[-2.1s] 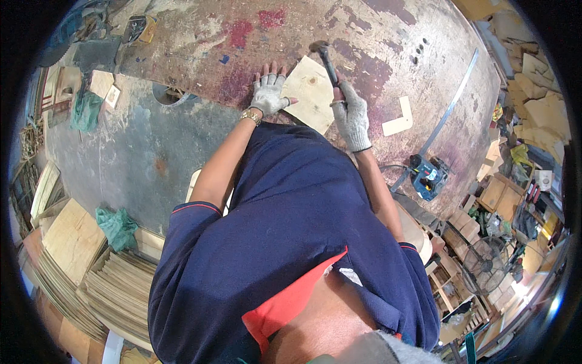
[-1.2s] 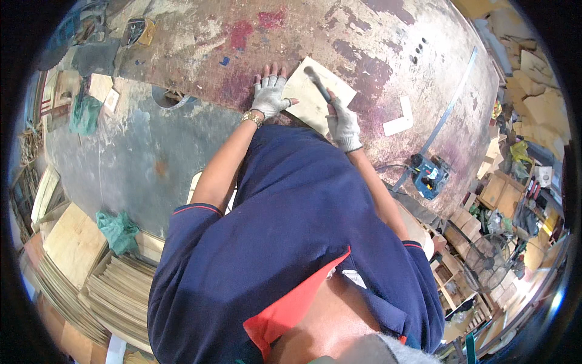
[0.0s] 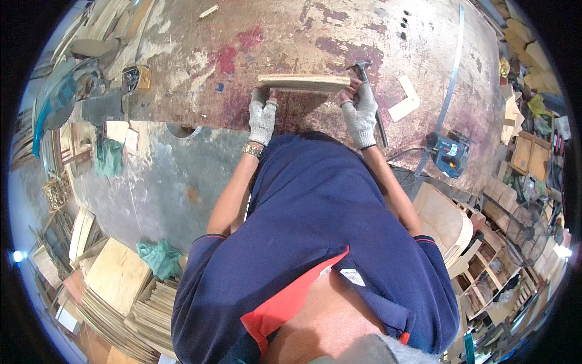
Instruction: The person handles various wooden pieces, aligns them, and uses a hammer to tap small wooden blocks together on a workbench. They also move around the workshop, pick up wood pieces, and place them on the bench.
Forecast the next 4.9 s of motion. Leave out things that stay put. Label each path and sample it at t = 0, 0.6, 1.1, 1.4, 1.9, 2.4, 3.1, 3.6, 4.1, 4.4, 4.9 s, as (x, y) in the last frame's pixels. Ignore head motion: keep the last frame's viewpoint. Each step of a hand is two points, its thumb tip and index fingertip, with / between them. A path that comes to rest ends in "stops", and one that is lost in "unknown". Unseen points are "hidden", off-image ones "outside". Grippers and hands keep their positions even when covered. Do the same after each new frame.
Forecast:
square plywood block: (304, 83) (305, 93) (306, 92) (306, 92) (306, 92) (314, 91) (310, 91) (312, 91) (317, 84) stops
L-shaped flat template: (409, 103) (409, 103) (409, 103) (407, 99) (409, 103) (409, 103) (405, 100) (405, 115) (348, 110) (325, 108) (328, 108)
left hand: (277, 96)/(268, 93) (264, 101)/(268, 89) (269, 110)/(262, 93) (282, 123)/(278, 95) (282, 109)/(274, 89) (292, 99)/(278, 81) (275, 121)/(277, 90) (292, 116)/(290, 90) (299, 120)/(294, 90) (293, 121)/(294, 96) (295, 113)/(295, 94)
right hand: (344, 95)/(348, 82) (343, 107)/(340, 94) (365, 117)/(364, 102) (399, 102)/(406, 97) (336, 106)/(336, 105) (341, 106)/(340, 106) (407, 98)/(419, 92) (411, 111)/(419, 112) (353, 105)/(355, 103) (337, 112)/(352, 95) (331, 123)/(343, 102)

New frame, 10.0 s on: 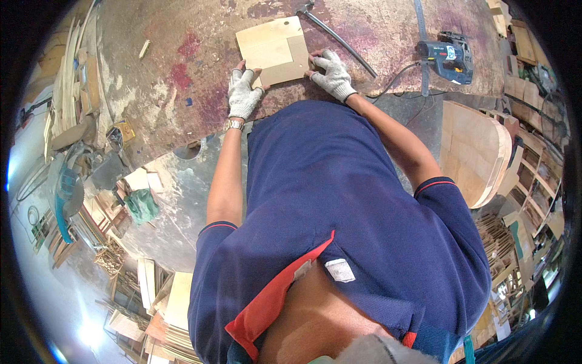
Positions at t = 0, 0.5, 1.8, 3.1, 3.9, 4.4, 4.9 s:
left hand: (266, 87)/(257, 70) (266, 88)/(258, 70) (264, 85)/(256, 68) (262, 85)/(256, 71) (278, 91)/(275, 81) (292, 97)/(290, 77) (286, 97)/(287, 75)

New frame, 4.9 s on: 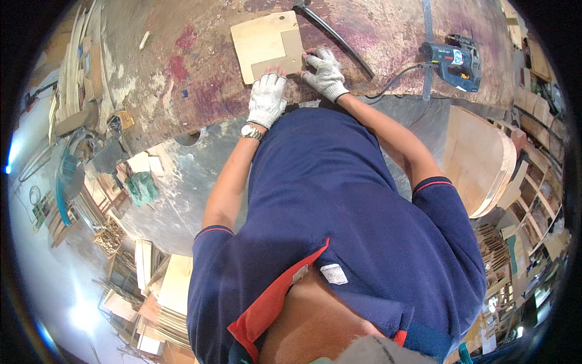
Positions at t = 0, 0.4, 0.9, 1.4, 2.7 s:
left hand: (281, 92)/(283, 70) (281, 92)/(282, 71) (295, 88)/(295, 66) (291, 86)/(291, 67) (305, 65)/(296, 60)
right hand: (300, 73)/(305, 57) (299, 74)/(304, 56) (312, 55)/(315, 39) (516, 48)/(518, 45) (309, 63)/(320, 73)

